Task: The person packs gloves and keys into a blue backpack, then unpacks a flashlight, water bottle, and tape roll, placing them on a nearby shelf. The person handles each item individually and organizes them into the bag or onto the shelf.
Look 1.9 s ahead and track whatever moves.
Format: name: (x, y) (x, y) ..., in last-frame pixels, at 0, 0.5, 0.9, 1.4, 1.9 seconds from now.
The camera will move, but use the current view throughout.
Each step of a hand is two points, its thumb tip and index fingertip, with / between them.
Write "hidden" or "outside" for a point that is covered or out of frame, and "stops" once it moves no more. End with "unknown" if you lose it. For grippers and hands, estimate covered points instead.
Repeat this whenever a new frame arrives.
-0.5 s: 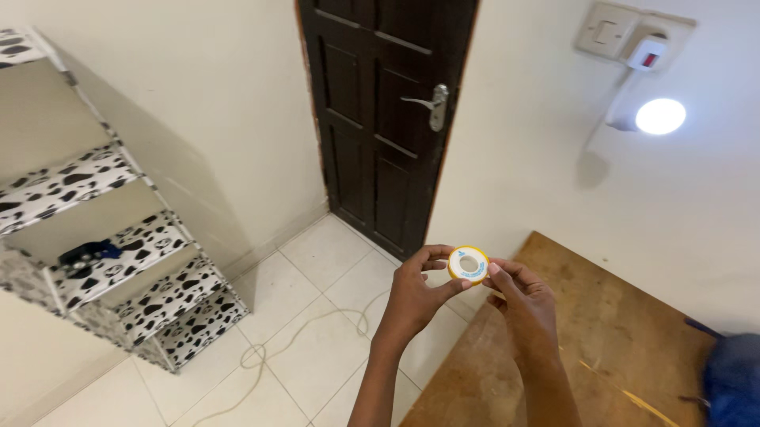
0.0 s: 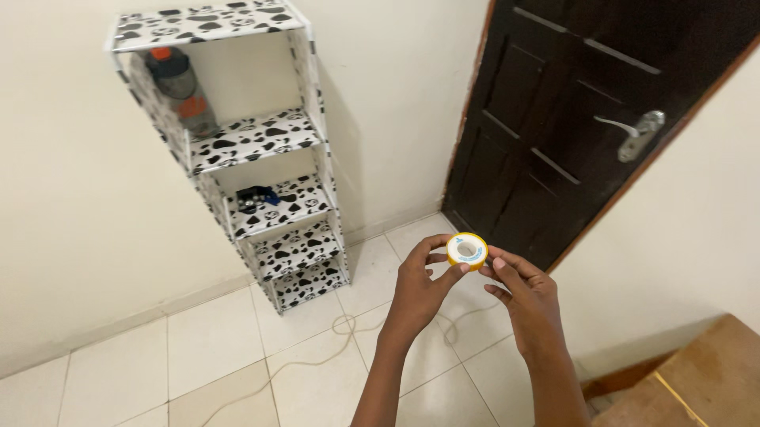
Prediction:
yellow and white tape roll: (467, 250) (336, 207) (304, 137) (258, 88) (171, 35)
left hand: (468, 266)/(451, 238) (336, 213)/(322, 197) (305, 145)/(293, 135) (262, 96)/(242, 85) (178, 49)/(155, 32)
right hand: (499, 262)/(488, 251) (353, 214)/(354, 199) (324, 145)/(322, 137) (278, 93)/(274, 85) (189, 43)/(184, 28)

